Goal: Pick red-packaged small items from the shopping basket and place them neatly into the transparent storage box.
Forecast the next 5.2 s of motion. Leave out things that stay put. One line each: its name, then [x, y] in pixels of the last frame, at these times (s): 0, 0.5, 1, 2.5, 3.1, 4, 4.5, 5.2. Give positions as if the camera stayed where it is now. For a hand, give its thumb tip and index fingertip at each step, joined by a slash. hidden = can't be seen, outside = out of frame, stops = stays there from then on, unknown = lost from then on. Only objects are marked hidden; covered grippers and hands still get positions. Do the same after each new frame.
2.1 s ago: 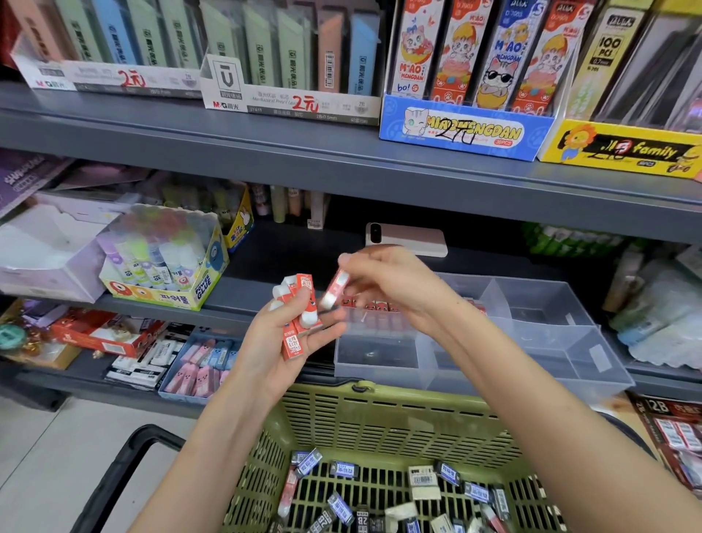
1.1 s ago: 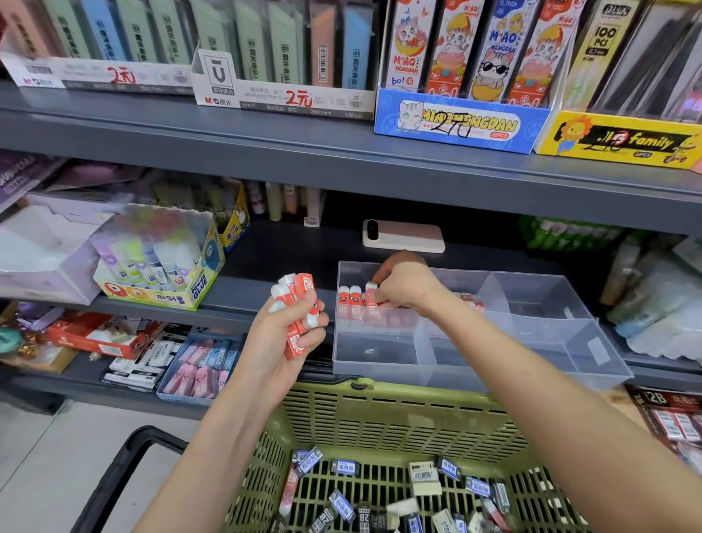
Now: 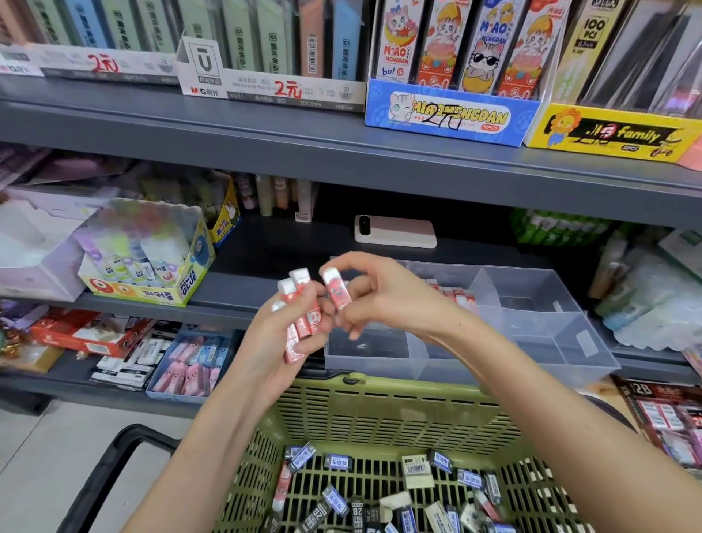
red and white eraser: [337, 289] [375, 291] [373, 295] hidden [373, 296] stops
red and white eraser: [293, 304] [292, 304] [291, 303] [379, 295] [404, 269] [401, 294] hidden hidden
red and white eraser: [292, 343] [287, 339] [288, 341] [354, 329] [316, 316] [358, 286] [404, 267] [398, 295]
left hand: [315, 283]/[334, 291] [306, 282]/[332, 284] [315, 287]/[328, 288] [387, 284]/[383, 291] [335, 254]/[340, 273] [367, 270]/[357, 257] [389, 272]/[384, 285] [385, 289]/[387, 305]
right hand: [343, 320]/[321, 285] [373, 274]/[373, 281] [382, 286]/[386, 291] [448, 288]/[448, 290] [410, 252]/[406, 248] [379, 253]/[371, 260] [395, 269]/[398, 246] [391, 274]/[399, 285]

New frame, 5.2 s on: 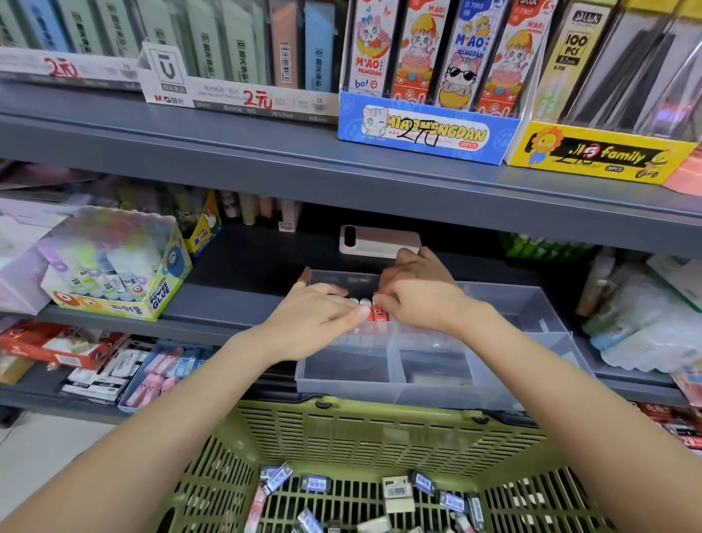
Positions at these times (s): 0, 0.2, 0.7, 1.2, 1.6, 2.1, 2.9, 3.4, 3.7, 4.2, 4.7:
left hand: [363, 307]/[368, 322] [361, 303]/[362, 306] [248, 402]/[253, 377] [225, 438]/[232, 387] [323, 489]/[323, 447] [261, 448]/[285, 442] [300, 460]/[307, 454] [303, 463]/[308, 455] [312, 494]/[307, 487] outside/[360, 520] [309, 477]/[301, 492]
right hand: [372, 289]/[382, 300] [374, 294]/[372, 298] [308, 523]/[305, 515] [275, 518]/[273, 496] outside/[289, 523] outside outside outside outside outside outside/[327, 532]

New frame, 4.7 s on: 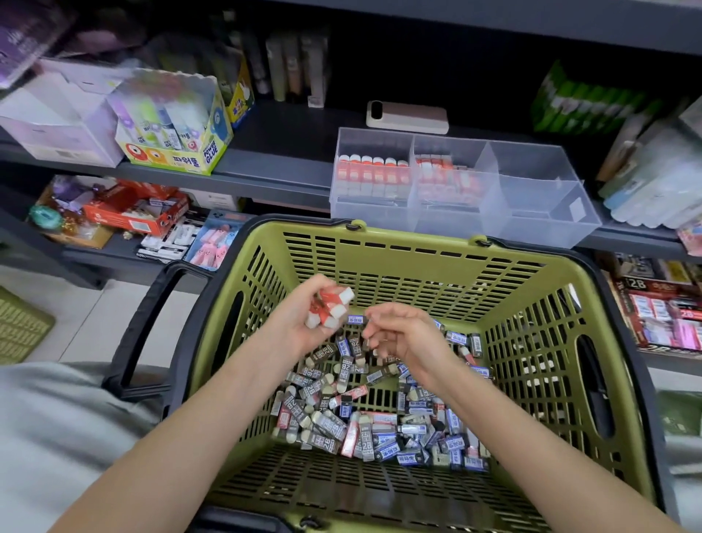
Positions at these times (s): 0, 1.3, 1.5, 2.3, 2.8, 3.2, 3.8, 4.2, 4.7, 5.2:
red and white eraser: hidden hidden hidden [417, 290] [453, 176] [377, 144] [345, 166] hidden hidden hidden
red and white eraser: hidden hidden hidden hidden [404, 205] [319, 128] [311, 140] [322, 138] [482, 143] [468, 148]
red and white eraser: hidden hidden hidden [371, 310] [379, 231] [307, 154] [302, 165] [309, 161] [369, 156] [385, 155]
red and white eraser: hidden hidden hidden [345, 330] [356, 254] [295, 182] [291, 190] [294, 187] [348, 181] [366, 179]
left hand: [341, 287]/[335, 292] [358, 289]/[345, 296] [360, 290]/[348, 298] [398, 288]/[393, 301] [406, 212]/[401, 216] [324, 127]/[328, 138] [313, 137]/[317, 149] [326, 134]/[324, 138] [390, 124]/[388, 133] [409, 122]/[401, 132]
right hand: [362, 327]/[355, 318] [343, 428]/[368, 422] [343, 446]/[369, 430] [424, 253]/[403, 254] [448, 177]/[435, 165] [393, 132]/[390, 130] [347, 152]/[351, 157] [327, 115]/[325, 133] [485, 139]/[491, 124] [483, 144]/[495, 134]

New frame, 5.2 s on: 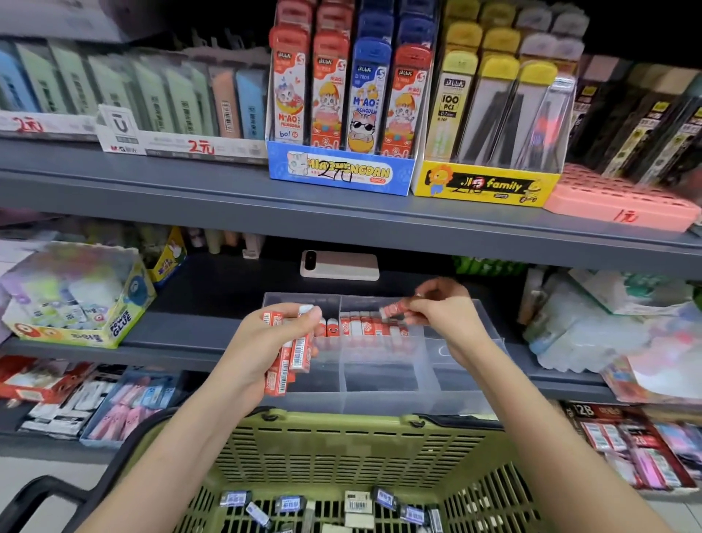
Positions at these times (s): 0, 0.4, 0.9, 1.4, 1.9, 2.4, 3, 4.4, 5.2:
red and white eraser: [393, 309] [395, 313] [391, 325] hidden hidden hidden hidden hidden hidden
red and white eraser: [302, 340] [310, 344] [312, 343] [334, 340] [399, 311] [400, 323] hidden hidden hidden
red and white eraser: [281, 368] [291, 372] [290, 370] [314, 367] [313, 366] [307, 365] [337, 335] hidden [262, 324]
red and white eraser: hidden hidden hidden hidden hidden hidden hidden [206, 320] [267, 320]
red and white eraser: hidden hidden hidden hidden hidden hidden hidden [222, 344] [223, 329]
left hand: [322, 312]/[320, 309] [329, 317]/[329, 313] [328, 313]/[326, 311] [345, 298]/[348, 299] [343, 301]/[338, 308] [335, 301]/[334, 312] [320, 276]/[339, 298] [241, 297]/[243, 292] [220, 291]/[231, 280]
right hand: [406, 304]/[415, 296] [407, 307]/[414, 305] [392, 313]/[398, 333] [326, 339]/[330, 305] [399, 303]/[399, 292] [394, 302]/[400, 300] [322, 343]/[336, 327] [259, 297]/[265, 315] [294, 310]/[296, 305]

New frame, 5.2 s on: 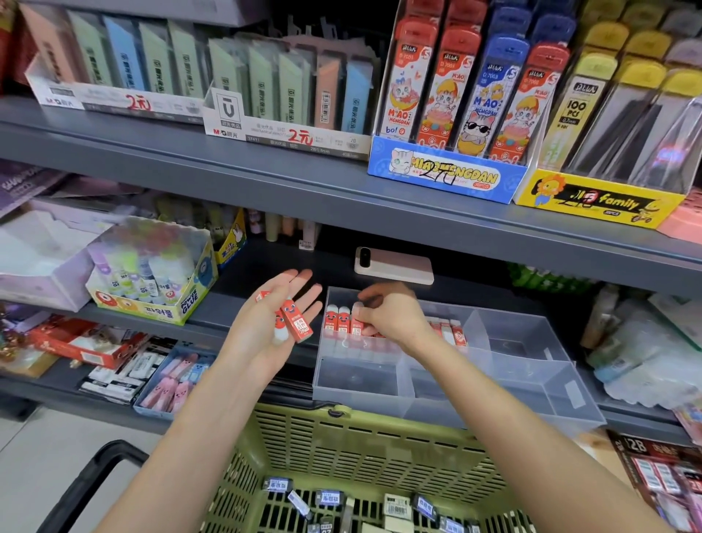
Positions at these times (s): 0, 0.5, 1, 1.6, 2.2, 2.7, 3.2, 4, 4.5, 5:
red and white eraser: [296, 320] [303, 321] [330, 328] [369, 320] [370, 325] stops
red and white eraser: [276, 319] [283, 319] [314, 321] [282, 323] [319, 310] [393, 308] [392, 329] [380, 329] stops
left hand: [290, 281]/[301, 271] [298, 282]/[309, 270] [332, 278]/[349, 269] [276, 296]/[303, 296] [313, 299]/[311, 286] [367, 334]/[366, 308] [368, 340]/[371, 323] [273, 504]/[272, 470] [269, 497]/[269, 467] [269, 495]/[270, 470]
right hand: [354, 307]/[356, 302] [362, 316]/[357, 298] [317, 331]/[321, 291] [369, 310]/[367, 310] [354, 298]/[349, 311] [411, 292]/[400, 290] [375, 308]/[370, 302] outside outside outside

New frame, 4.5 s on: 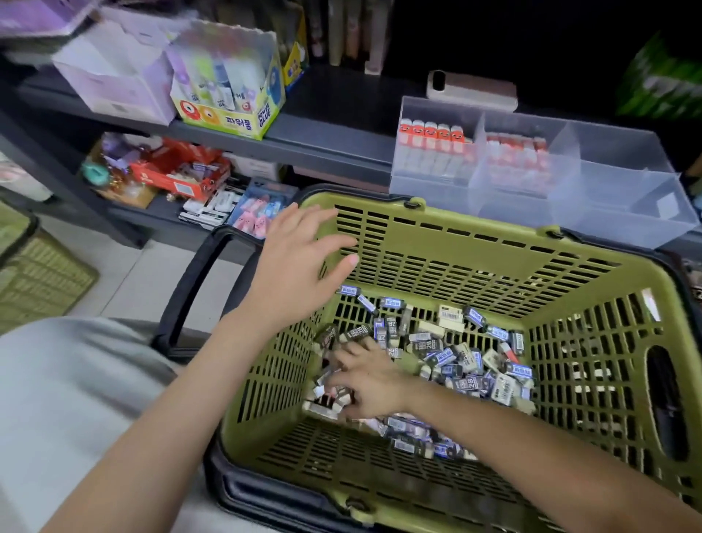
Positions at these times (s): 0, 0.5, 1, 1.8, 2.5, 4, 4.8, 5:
red and white eraser: hidden [383, 365] [362, 368] [347, 280] [356, 308] [381, 345] [400, 342] [404, 355]
red and white eraser: hidden [345, 404] [345, 404] [345, 404] [372, 360] [364, 346] [415, 338] [424, 348]
left hand: [355, 257]/[351, 247] [353, 262]/[351, 251] [352, 260]/[348, 251] [365, 274]/[360, 245] [395, 298]/[374, 308] [413, 328]/[407, 334] [448, 328]/[448, 321] [461, 352]/[447, 336]
right hand: [339, 411]/[327, 384] [398, 372]/[397, 351] [357, 378]/[353, 360] [343, 342]/[340, 315] [372, 346]/[371, 351] [420, 405]/[418, 391] [482, 387]/[487, 403] [464, 405]/[471, 402]

